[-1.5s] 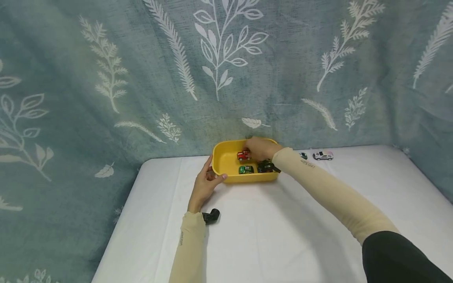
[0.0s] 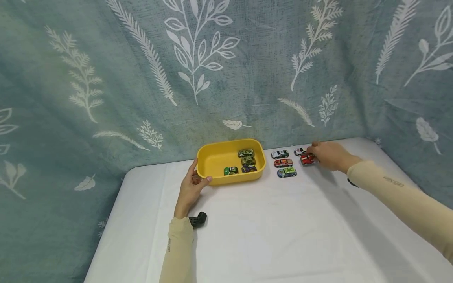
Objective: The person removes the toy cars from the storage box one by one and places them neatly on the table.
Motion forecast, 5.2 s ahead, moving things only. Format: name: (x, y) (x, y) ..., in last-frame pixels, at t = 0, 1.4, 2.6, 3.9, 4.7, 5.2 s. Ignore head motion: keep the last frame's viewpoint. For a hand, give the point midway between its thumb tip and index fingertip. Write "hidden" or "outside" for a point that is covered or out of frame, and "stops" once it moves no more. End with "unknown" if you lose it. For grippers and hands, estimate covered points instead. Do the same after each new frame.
bright green toy car: (231, 170) (231, 170) (230, 172) (227, 169) (282, 146) (315, 164)
right hand: (313, 157) (307, 151) (232, 167) (233, 169) (288, 149) (318, 167)

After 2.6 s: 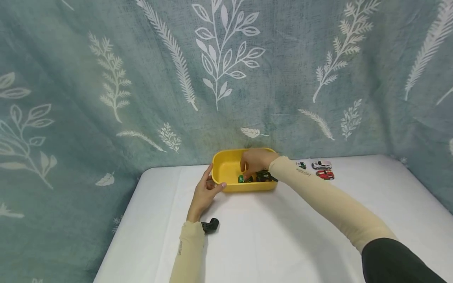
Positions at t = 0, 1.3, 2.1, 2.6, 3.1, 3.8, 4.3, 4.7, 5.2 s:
bright green toy car: (244, 178) (242, 176) (301, 156) (335, 178) (330, 184) stops
right hand: (247, 174) (248, 176) (306, 160) (337, 180) (332, 184) (326, 181) (283, 153) (262, 152) (266, 157)

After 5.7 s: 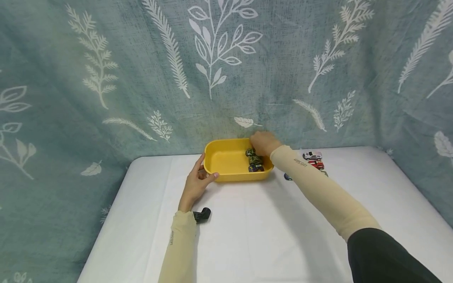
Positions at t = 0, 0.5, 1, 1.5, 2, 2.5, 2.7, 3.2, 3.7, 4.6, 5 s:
dark green camouflage toy car: (251, 153) (251, 153) (250, 153) (249, 148) (277, 140) (326, 140) (334, 146) (341, 150) (339, 153) stops
right hand: (261, 150) (259, 149) (258, 148) (255, 152) (286, 141) (336, 140) (343, 143) (350, 148) (347, 149) (341, 151) (339, 148)

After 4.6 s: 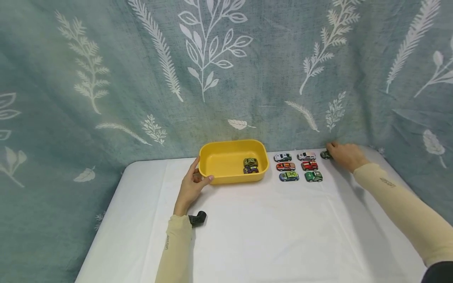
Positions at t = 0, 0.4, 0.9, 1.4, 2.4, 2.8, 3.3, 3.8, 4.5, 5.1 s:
olive green toy car: (251, 162) (251, 162) (251, 162) (251, 162) (249, 162) (249, 162) (247, 156) (257, 148) (297, 151) (324, 159)
right hand: (334, 151) (332, 148) (291, 144) (253, 154) (256, 159) (257, 159) (251, 156) (262, 147) (301, 150) (328, 159)

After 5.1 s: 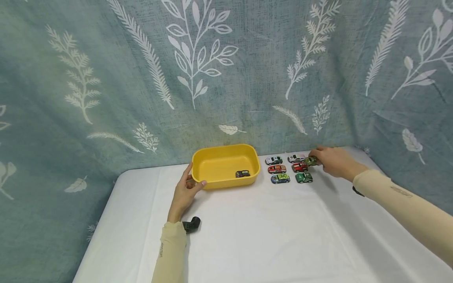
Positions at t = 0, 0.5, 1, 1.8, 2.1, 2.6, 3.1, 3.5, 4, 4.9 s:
olive green toy car: (311, 160) (324, 163) stops
black and blue toy car: (242, 174) (242, 174) (242, 174) (242, 174) (242, 174) (242, 174) (242, 174) (242, 174) (241, 173) (241, 162)
right hand: (316, 160) (328, 163) (325, 162) (326, 162) (326, 159) (303, 140) (247, 159) (244, 167) (245, 172) (243, 162)

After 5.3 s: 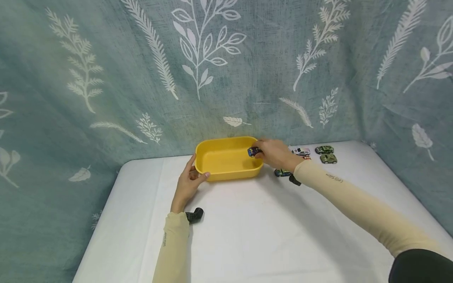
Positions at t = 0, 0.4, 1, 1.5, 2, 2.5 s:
black and blue toy car: (254, 151) (282, 149) (312, 158) (330, 164) (335, 169) (333, 168)
right hand: (257, 152) (284, 150) (316, 159) (330, 165) (335, 169) (333, 168)

